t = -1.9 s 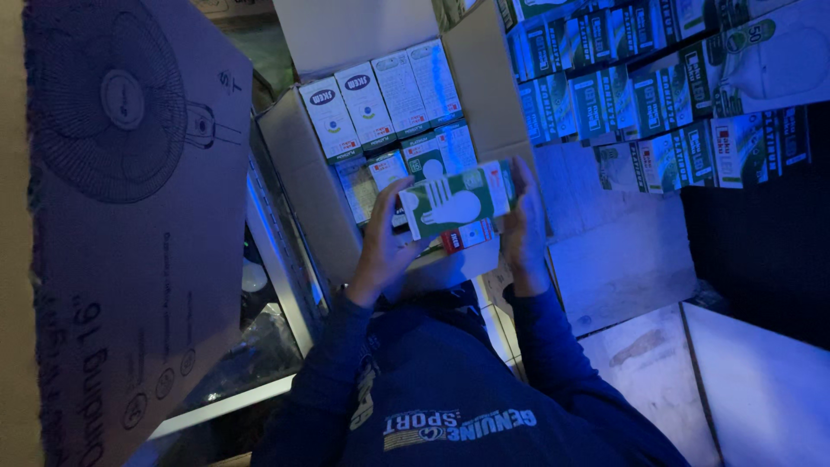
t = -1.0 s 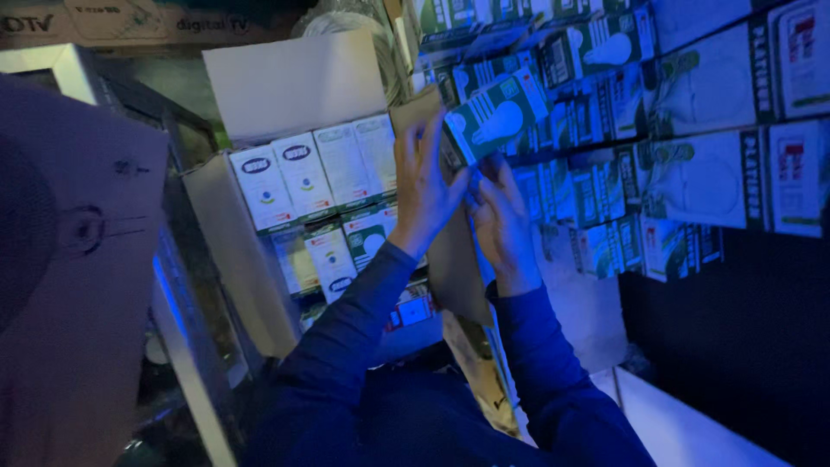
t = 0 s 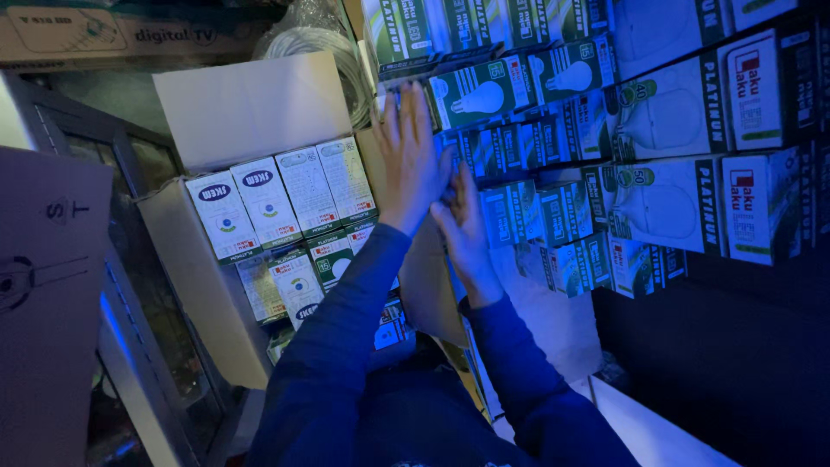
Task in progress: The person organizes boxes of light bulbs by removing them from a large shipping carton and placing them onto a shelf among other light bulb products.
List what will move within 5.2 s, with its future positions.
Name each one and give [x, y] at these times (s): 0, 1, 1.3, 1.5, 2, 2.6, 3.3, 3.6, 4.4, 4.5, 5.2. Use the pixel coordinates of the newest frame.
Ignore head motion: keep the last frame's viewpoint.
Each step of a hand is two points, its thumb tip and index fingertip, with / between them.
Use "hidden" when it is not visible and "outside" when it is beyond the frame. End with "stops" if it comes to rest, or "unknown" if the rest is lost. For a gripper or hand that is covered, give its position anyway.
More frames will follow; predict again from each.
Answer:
green and white light bulb box: [297, 285] [291, 302] [291, 303] [285, 304] [299, 301] [306, 294] [315, 305] [315, 304] [306, 303] [310, 303] [379, 143]
left hand: [452, 148]/[413, 85] [309, 320]/[269, 303] [307, 319]/[279, 301] [296, 328]/[280, 305] [296, 338]/[269, 303] [295, 342]/[281, 309] [308, 350]/[285, 308] [310, 348]/[278, 305] [309, 340]/[260, 310] [311, 339]/[264, 308] [327, 322]/[285, 288]
right hand: [435, 207]/[464, 163] [318, 342]/[325, 303] [306, 343]/[312, 304] [303, 347]/[310, 305] [315, 330]/[326, 294] [321, 331]/[327, 291] [327, 338]/[325, 301] [328, 336]/[327, 299] [333, 331]/[337, 293] [327, 331]/[329, 293] [372, 174]/[349, 168]

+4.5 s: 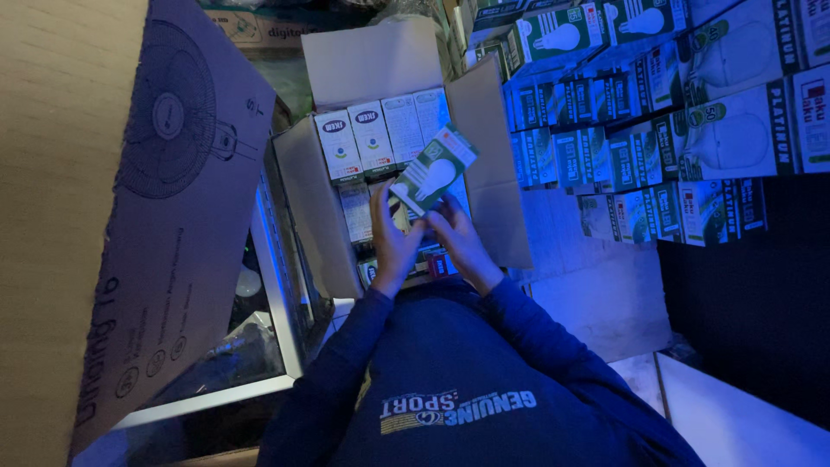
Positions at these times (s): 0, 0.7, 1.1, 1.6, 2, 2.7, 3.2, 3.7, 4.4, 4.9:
green and white light bulb box: [432, 173] [510, 28] outside outside outside outside stops
green and white light bulb box: [426, 200] [426, 200] [426, 200] [426, 200] [426, 200] [426, 200] [426, 200] [419, 206] [410, 190] [439, 159]
left hand: [421, 218]/[390, 182] [432, 212]/[401, 178] [435, 209]/[406, 176] [431, 204]/[404, 175] [429, 206]/[405, 177] [425, 217]/[406, 193] [416, 232]/[396, 211] [413, 227]/[405, 214] [408, 222]/[395, 198] [415, 209]/[390, 172]
right hand: [434, 215]/[434, 190] [493, 66]/[470, 69] [522, 2]/[492, 15] outside outside [504, 95]/[495, 65] [434, 224]/[444, 195] [417, 248]/[420, 217] [424, 222]/[436, 184] [442, 204]/[454, 162]

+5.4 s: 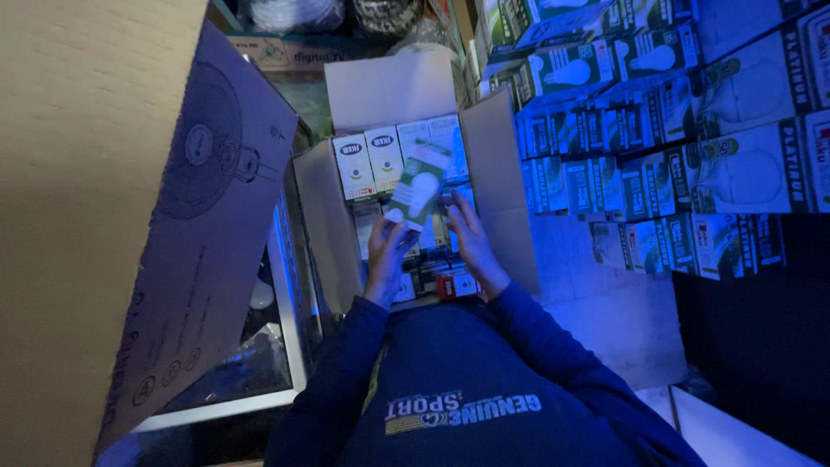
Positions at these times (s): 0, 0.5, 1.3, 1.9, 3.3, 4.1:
green and white light bulb box: [560, 12] [560, 12] [560, 12] [560, 12] outside outside
green and white light bulb box: [419, 185] [416, 200] [486, 40] [507, 13] outside outside
left hand: [402, 224]/[400, 212] [402, 235]/[401, 226] [471, 100]/[442, 70] [475, 68]/[457, 41] [469, 27]/[453, 13] [488, 14]/[473, 3]
right hand: [454, 212]/[454, 194] [420, 242]/[424, 216] [468, 84]/[466, 76] [482, 43]/[476, 41] outside outside

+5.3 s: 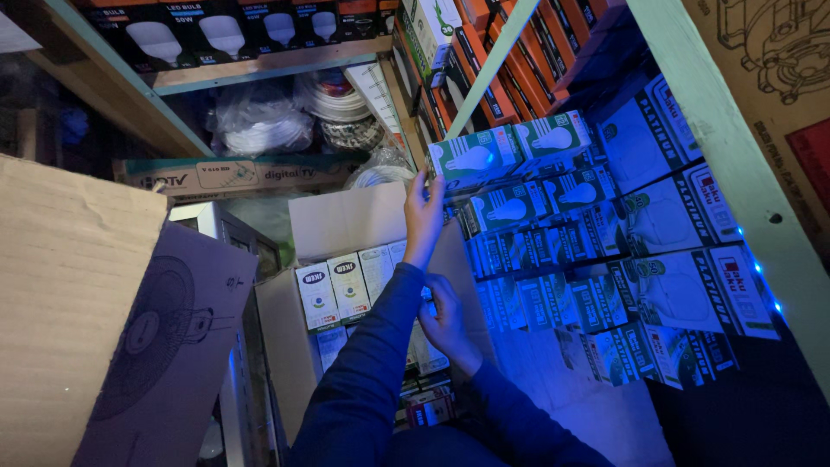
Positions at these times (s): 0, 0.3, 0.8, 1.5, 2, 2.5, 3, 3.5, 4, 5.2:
green and white light bulb box: [551, 137] [551, 137] [552, 129] [575, 130] stops
green and white light bulb box: [475, 157] [474, 157] [476, 157] [494, 162] [504, 158] [510, 156] [514, 153] [513, 149] [516, 141] [511, 134]
left hand: [440, 180]/[426, 169] [441, 181]/[426, 168] [444, 175]/[427, 163] [451, 164]/[431, 151] [466, 167]/[442, 151] [459, 170]/[434, 152] [459, 186]/[442, 169] [485, 186]/[460, 157] [486, 185]/[448, 151] [342, 402]/[330, 384]
right hand: [422, 301]/[418, 280] [471, 237]/[482, 217] [520, 166]/[502, 119] [525, 153]/[511, 103] [498, 183]/[501, 144] [468, 269]/[464, 242] [462, 298]/[455, 272] [459, 330]/[452, 305] [472, 328]/[468, 307] [392, 381]/[401, 347]

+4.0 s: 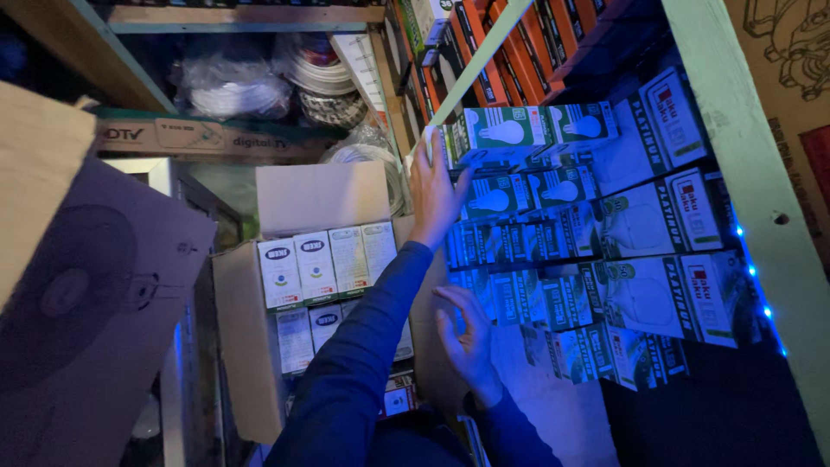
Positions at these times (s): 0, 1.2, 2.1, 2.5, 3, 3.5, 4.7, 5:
green and white light bulb box: [315, 265] [315, 265] [310, 276] [316, 277] [307, 293] [326, 310] [498, 194] [502, 184]
left hand: [470, 171]/[436, 130] [300, 380]/[288, 362] [297, 328]/[262, 301] [315, 286]/[293, 258] [290, 302]/[248, 272] [259, 314]/[295, 311] [468, 216]/[444, 193] [477, 203]/[450, 184]
right hand: [442, 313]/[440, 291] [354, 363]/[366, 328] [315, 364]/[308, 325] [319, 368]/[320, 329] [315, 353]/[342, 313] [330, 352]/[358, 303] [452, 270]/[486, 236] [463, 256]/[494, 222]

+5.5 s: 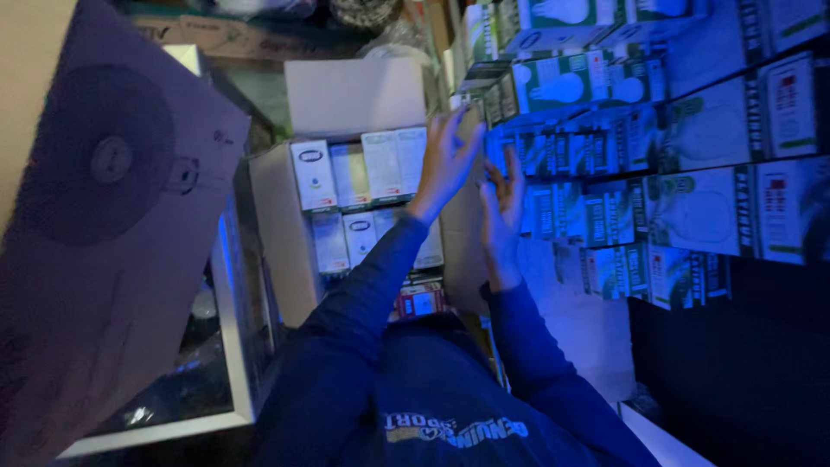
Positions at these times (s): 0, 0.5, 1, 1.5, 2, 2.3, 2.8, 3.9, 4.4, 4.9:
green and white light bulb box: [407, 236] [407, 236] [404, 235] [391, 245] [370, 259] [405, 204] [426, 142] [454, 128] [476, 116] [489, 99]
left hand: [480, 134]/[465, 111] [372, 258]/[363, 246] [384, 278]/[380, 260] [349, 254]/[348, 237] [343, 259]/[325, 214] [380, 283]/[336, 224] [417, 185]/[377, 151] [438, 156]/[411, 99] [460, 144]/[434, 88] [472, 124]/[443, 63]
right hand: [482, 186]/[509, 154] [387, 271]/[403, 238] [381, 266]/[388, 234] [403, 266]/[414, 235] [369, 299]/[378, 240] [382, 256]/[429, 207] [492, 162]/[484, 152] [521, 115]/[517, 112] [547, 108]/[542, 109] [553, 117]/[566, 104]

